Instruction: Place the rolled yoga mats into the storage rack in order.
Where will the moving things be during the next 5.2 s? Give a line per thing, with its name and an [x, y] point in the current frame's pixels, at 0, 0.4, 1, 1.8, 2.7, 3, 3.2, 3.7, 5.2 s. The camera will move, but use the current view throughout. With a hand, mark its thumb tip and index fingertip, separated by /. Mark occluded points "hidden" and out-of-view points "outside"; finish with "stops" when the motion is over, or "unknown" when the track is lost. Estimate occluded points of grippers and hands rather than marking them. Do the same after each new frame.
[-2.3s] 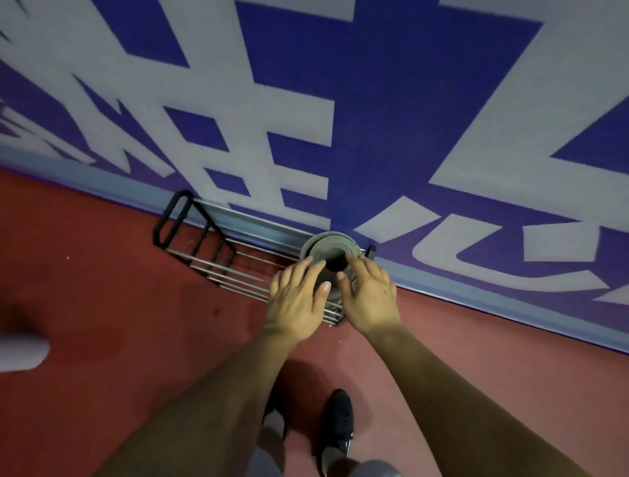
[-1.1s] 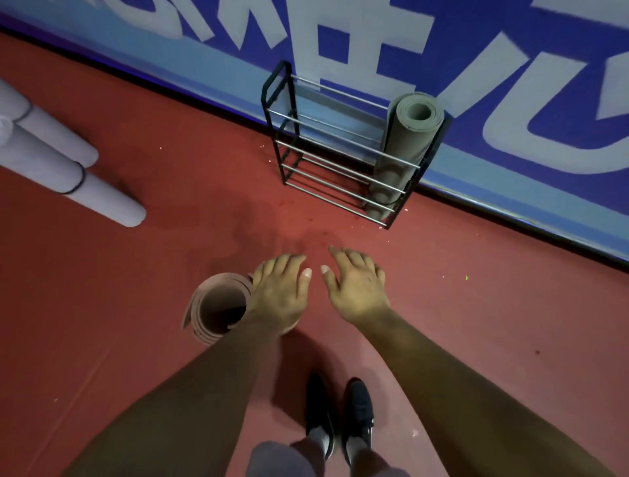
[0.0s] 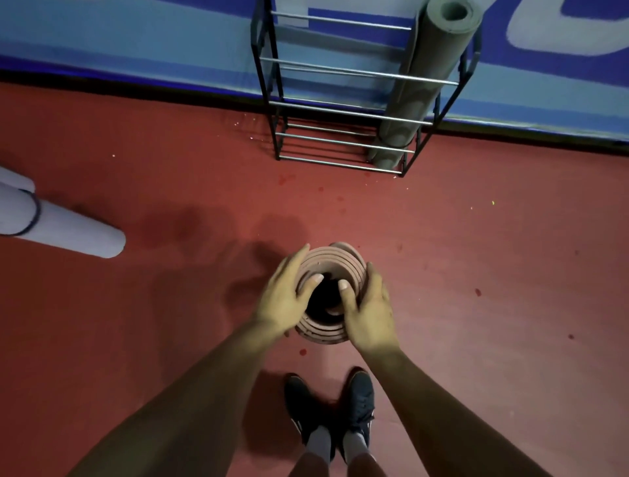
rolled pink yoga mat: [329, 293] [333, 290] [344, 281] [328, 218] outside outside outside outside outside
left hand: [317, 274]/[305, 245] [316, 264]/[312, 250] [320, 243]/[317, 228] [325, 186]/[319, 173] unknown
right hand: [345, 282]/[368, 262] [348, 273]/[354, 258] [356, 254]/[357, 238] [350, 191]/[361, 179] unknown

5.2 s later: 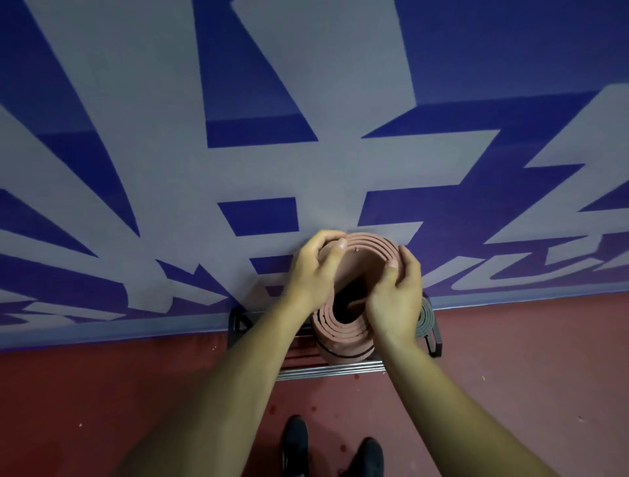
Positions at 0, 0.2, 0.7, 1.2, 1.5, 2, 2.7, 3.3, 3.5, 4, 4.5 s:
rolled pink yoga mat: [354, 298] [341, 297] [357, 302] [349, 304] [345, 303] [342, 303] [338, 308] [342, 309] [336, 306] stops
left hand: [341, 241]/[347, 237] [320, 249]/[328, 243] [338, 295]/[338, 261] [332, 295]/[328, 270] [324, 290]/[320, 267] [324, 289]/[315, 268] [320, 297]/[312, 273] [322, 292]/[316, 270] [315, 289]/[311, 269] [313, 292]/[307, 277] [322, 285]/[326, 273]
right hand: [398, 259]/[403, 247] [386, 264]/[390, 250] [394, 278]/[393, 264] [377, 283]/[378, 271] [371, 279]/[373, 268] [365, 278]/[368, 265] [361, 283]/[365, 270] [368, 282]/[374, 269] [360, 280]/[365, 268] [348, 288]/[352, 273] [353, 283]/[358, 269]

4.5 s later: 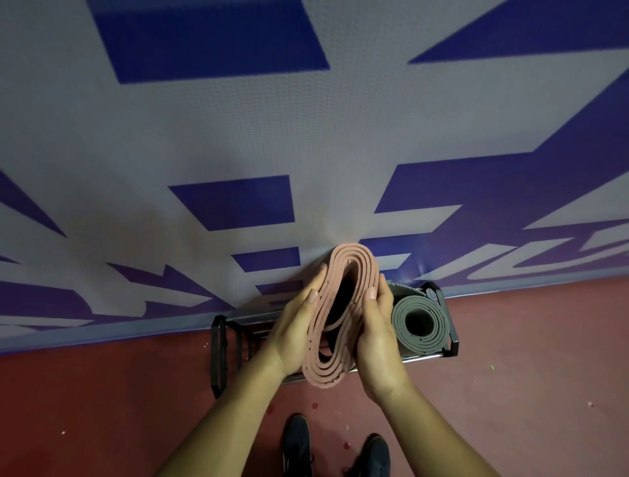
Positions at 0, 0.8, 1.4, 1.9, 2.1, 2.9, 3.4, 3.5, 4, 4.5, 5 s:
rolled pink yoga mat: [340, 315] [338, 340] [346, 321] [337, 329] [336, 328] [342, 331] [354, 334] [354, 332] [348, 337] [350, 337] [360, 339]
left hand: [326, 290]/[329, 271] [342, 295]/[350, 286] [382, 373]/[334, 273] [344, 356]/[349, 284] [340, 348]/[344, 276] [352, 348]/[334, 305] [367, 344]/[347, 306] [366, 341]/[347, 305] [357, 348]/[340, 318] [353, 349]/[338, 316] [352, 322]/[340, 299]
right hand: [367, 287]/[369, 266] [366, 327]/[384, 292] [371, 308]/[377, 284] [362, 367]/[367, 276] [359, 362]/[355, 286] [376, 341]/[373, 308] [388, 338]/[382, 306] [387, 336]/[382, 304] [375, 339]/[371, 310] [368, 338]/[364, 309] [376, 365]/[388, 310]

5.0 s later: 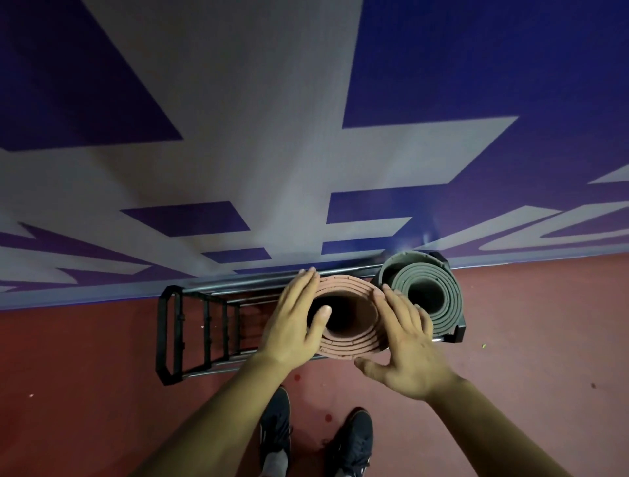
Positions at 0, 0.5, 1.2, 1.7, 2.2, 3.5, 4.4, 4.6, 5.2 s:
rolled pink yoga mat: [344, 317] [344, 308] [346, 309] [339, 305] [343, 299] stops
left hand: [326, 304]/[316, 272] [337, 302]/[329, 266] [335, 295]/[323, 264] [322, 304]/[314, 271] [278, 349]/[265, 311] outside outside outside outside
right hand: [355, 359]/[377, 289] [363, 318]/[384, 280] [365, 312]/[385, 279] [372, 320]/[388, 284] [335, 339]/[340, 301] outside outside outside outside

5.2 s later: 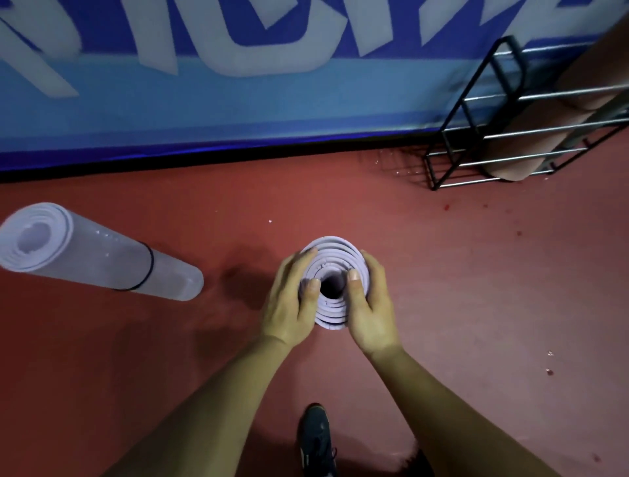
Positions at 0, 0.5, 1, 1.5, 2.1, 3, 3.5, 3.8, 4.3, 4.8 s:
rolled lavender yoga mat: [333, 282] [458, 230] [620, 126] outside outside [588, 36] [553, 89] [536, 106] [534, 106] [532, 96]
left hand: [312, 275]/[310, 250] [622, 137]/[595, 100] outside outside outside outside outside [605, 18]/[600, 12] [597, 25]/[575, 33] outside
right hand: [354, 269]/[355, 251] outside outside outside outside outside outside [620, 9]/[606, 15] [615, 20]/[602, 24] outside

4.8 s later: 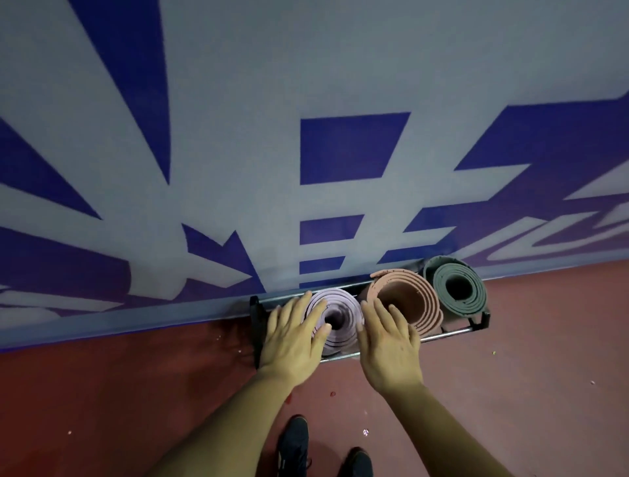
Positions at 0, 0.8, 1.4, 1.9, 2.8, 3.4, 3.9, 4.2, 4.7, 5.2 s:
rolled lavender yoga mat: outside outside outside outside outside outside outside outside [324, 436] [361, 271]
left hand: [324, 321]/[320, 296] outside/[260, 445] outside outside outside outside unknown
right hand: [362, 322]/[364, 299] [320, 472]/[324, 410] outside outside outside outside outside unknown

